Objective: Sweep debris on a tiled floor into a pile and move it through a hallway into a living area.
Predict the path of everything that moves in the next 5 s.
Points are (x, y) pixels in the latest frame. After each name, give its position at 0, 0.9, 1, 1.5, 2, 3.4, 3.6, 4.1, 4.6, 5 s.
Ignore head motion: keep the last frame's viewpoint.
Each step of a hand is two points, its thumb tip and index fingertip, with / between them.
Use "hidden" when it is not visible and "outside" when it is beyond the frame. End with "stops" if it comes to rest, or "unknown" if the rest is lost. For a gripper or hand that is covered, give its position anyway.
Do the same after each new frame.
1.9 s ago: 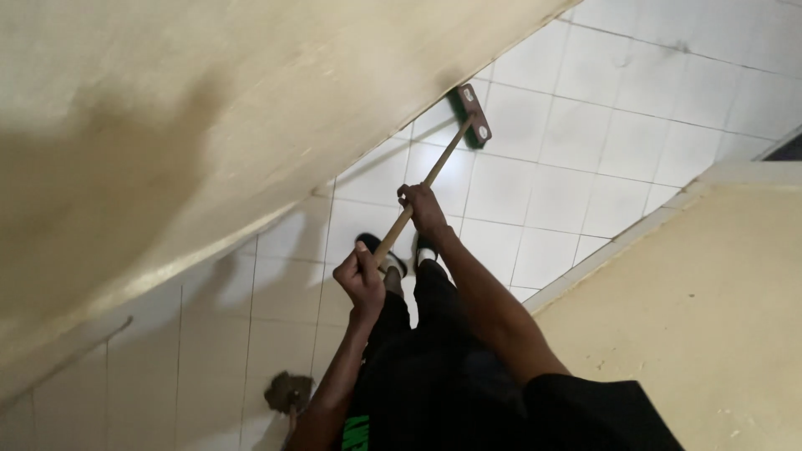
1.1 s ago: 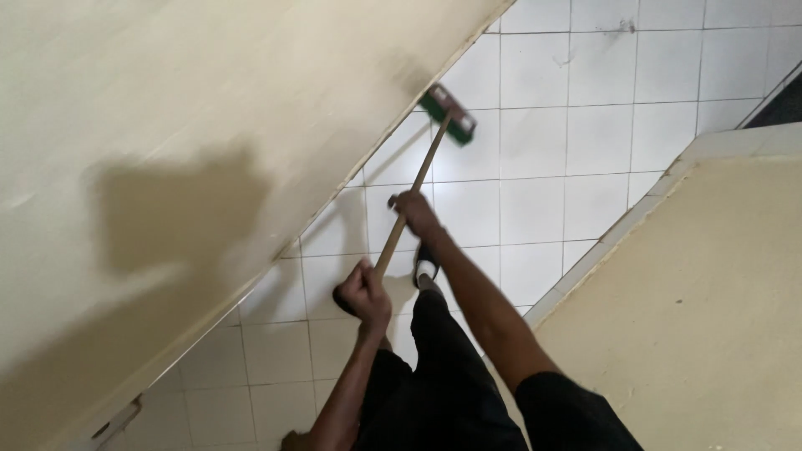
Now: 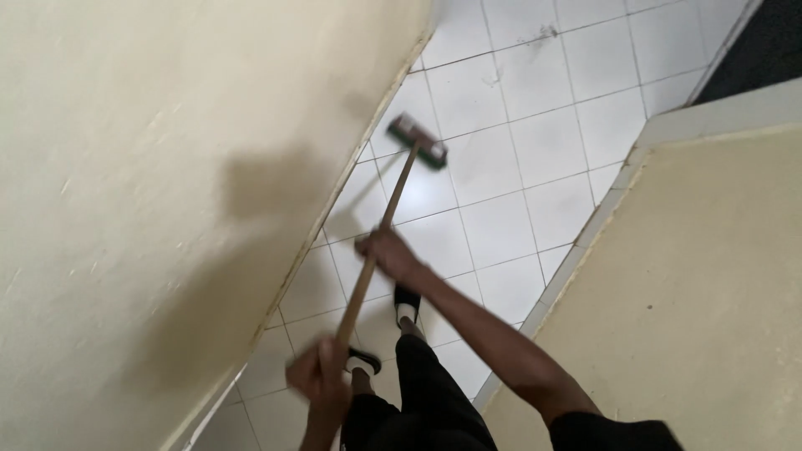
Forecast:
green-bristled broom with wooden handle: (399, 189) (470, 197) (460, 218) (481, 192) (476, 199) (587, 77) (618, 41) (562, 53) (465, 47) (465, 21)
left hand: (324, 338)/(339, 358) (461, 326)/(450, 341) (459, 330)/(447, 355) (465, 301)/(453, 327) (478, 335)/(453, 347) (595, 196)/(570, 216) (630, 153)/(600, 182) (593, 158)/(568, 173) (477, 139)/(451, 161) (501, 71)/(480, 95)
right hand: (364, 251)/(368, 255) (413, 246)/(429, 255) (411, 264)/(428, 273) (424, 235)/(440, 241) (435, 254)/(446, 259) (526, 160)/(535, 163) (540, 102)/(551, 108) (506, 123)/(512, 115) (400, 117)/(420, 129) (441, 82)/(445, 92)

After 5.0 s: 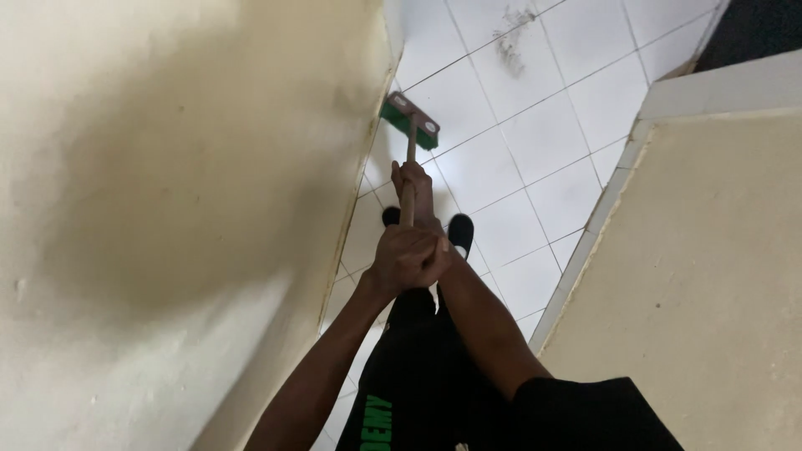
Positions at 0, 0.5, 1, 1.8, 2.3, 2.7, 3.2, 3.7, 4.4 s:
green-bristled broom with wooden handle: (412, 143) (446, 94) (510, 25) (587, 28) (609, 63) (615, 11) (602, 53) (624, 12) (603, 18)
left hand: (444, 238)/(431, 257) (472, 188)/(451, 208) (554, 123)/(532, 148) (672, 137)/(637, 171) (708, 164)/(673, 190) (681, 130)/(652, 155) (636, 192)/(609, 212) (639, 124)/(614, 149) (622, 151)/(601, 157)
right hand: (409, 168)/(414, 181) (429, 123)/(436, 138) (486, 80)/(488, 87) (524, 105)/(534, 107) (560, 119)/(566, 124) (566, 75)/(574, 83) (542, 145)/(549, 151) (570, 88)/(577, 79) (567, 92)/(573, 100)

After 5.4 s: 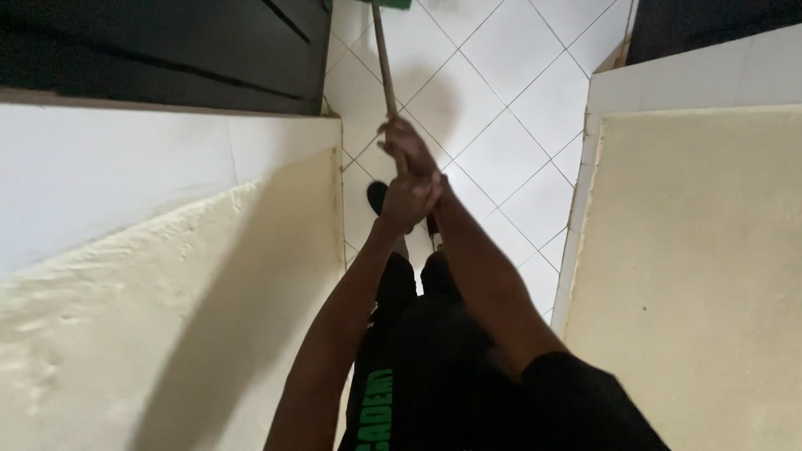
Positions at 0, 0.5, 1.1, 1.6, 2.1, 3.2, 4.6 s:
green-bristled broom with wooden handle: (383, 63) (397, 84) outside (485, 39) outside outside outside
left hand: (439, 180)/(430, 197) (457, 206)/(443, 225) (486, 108)/(474, 126) (532, 218)/(527, 215) (598, 74)/(578, 82) (551, 107)/(527, 140) outside
right hand: (377, 145)/(376, 141) (397, 169)/(403, 155) (452, 65)/(441, 22) (475, 142)/(473, 139) outside (448, 66)/(446, 62) outside

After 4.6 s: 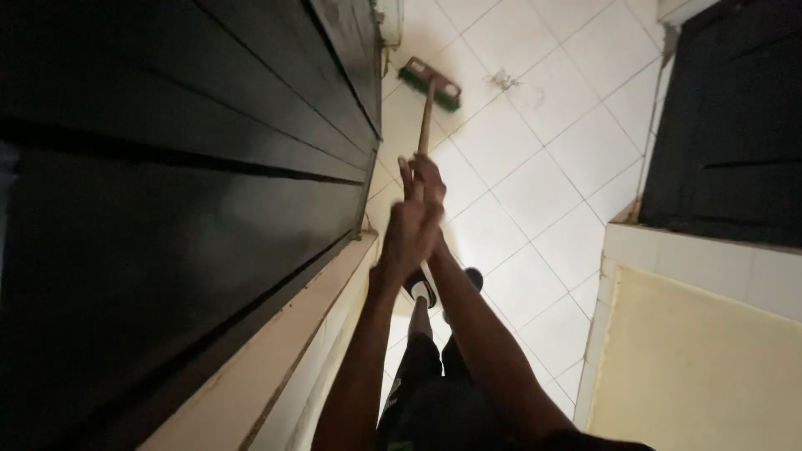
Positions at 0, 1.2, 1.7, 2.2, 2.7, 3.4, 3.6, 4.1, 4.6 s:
green-bristled broom with wooden handle: (426, 121) (443, 85) outside (505, 77) outside (560, 32) (619, 7) (578, 122) (623, 187)
left hand: (436, 199)/(436, 208) (428, 165)/(417, 188) (506, 45)/(493, 90) (535, 215)/(522, 226) (595, 76)/(580, 115) (605, 153)/(591, 153) (683, 121)/(661, 141) (637, 225)/(619, 215) (728, 321)/(691, 321)
right hand: (407, 179)/(415, 166) (402, 139)/(413, 146) (473, 38)/(475, 47) (488, 152)/(491, 155) (518, 66)/(535, 70) (563, 94)/(547, 93) (633, 84)/(623, 57) (637, 200)/(596, 169) (624, 259)/(620, 249)

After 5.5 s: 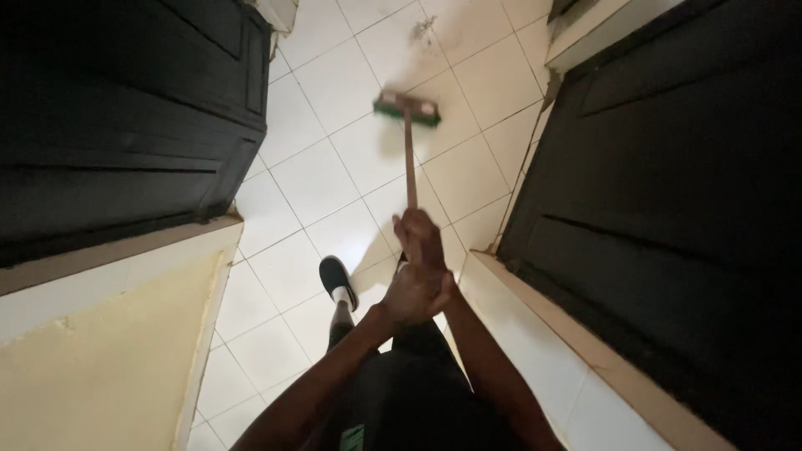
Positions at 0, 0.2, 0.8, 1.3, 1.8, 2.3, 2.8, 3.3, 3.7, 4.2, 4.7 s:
green-bristled broom with wooden handle: (410, 159) (413, 132) (439, 95) (440, 82) (443, 15) (436, 4) (426, 8) outside outside outside outside
left hand: (450, 278)/(442, 284) (433, 262)/(424, 260) (424, 150)/(443, 123) (452, 168)/(451, 167) (450, 120)/(439, 111) (435, 92)/(437, 74) (424, 102)/(429, 97) (464, 91)/(466, 72) (479, 37)/(477, 30) (543, 97)/(537, 91) (521, 0)/outside
right hand: (396, 228)/(401, 219) (396, 205)/(404, 204) (457, 168)/(455, 166) (455, 189)/(464, 183) (439, 140)/(450, 116) (428, 105)/(433, 100) (417, 117)/(427, 100) (461, 74)/(480, 48) (506, 28)/(506, 17) (576, 86)/(574, 84) outside

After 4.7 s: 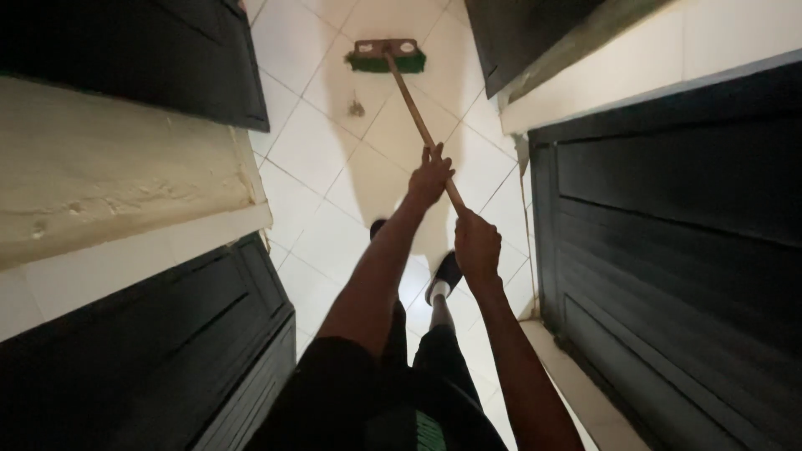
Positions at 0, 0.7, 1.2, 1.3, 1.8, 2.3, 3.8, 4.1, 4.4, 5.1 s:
green-bristled broom with wooden handle: (410, 103) (346, 192) (322, 104) (317, 88) (299, 155) (263, 182) (244, 267) (225, 241) (240, 257) (227, 242)
left hand: (452, 173)/(449, 167) (401, 249)/(391, 246) (383, 173)/(372, 164) (382, 159)/(369, 145) (386, 216)/(376, 215) (338, 230)/(333, 228) (278, 309)/(279, 307) (266, 273)/(269, 269) (277, 303)/(282, 300) (288, 262)/(290, 259)
right hand: (461, 222)/(462, 214) (395, 311)/(395, 295) (367, 214)/(366, 200) (358, 195)/(359, 180) (387, 286)/(389, 269) (332, 280)/(335, 271) (212, 403)/(228, 410) (184, 359)/(196, 369) (201, 388)/(216, 393) (181, 349)/(196, 356)

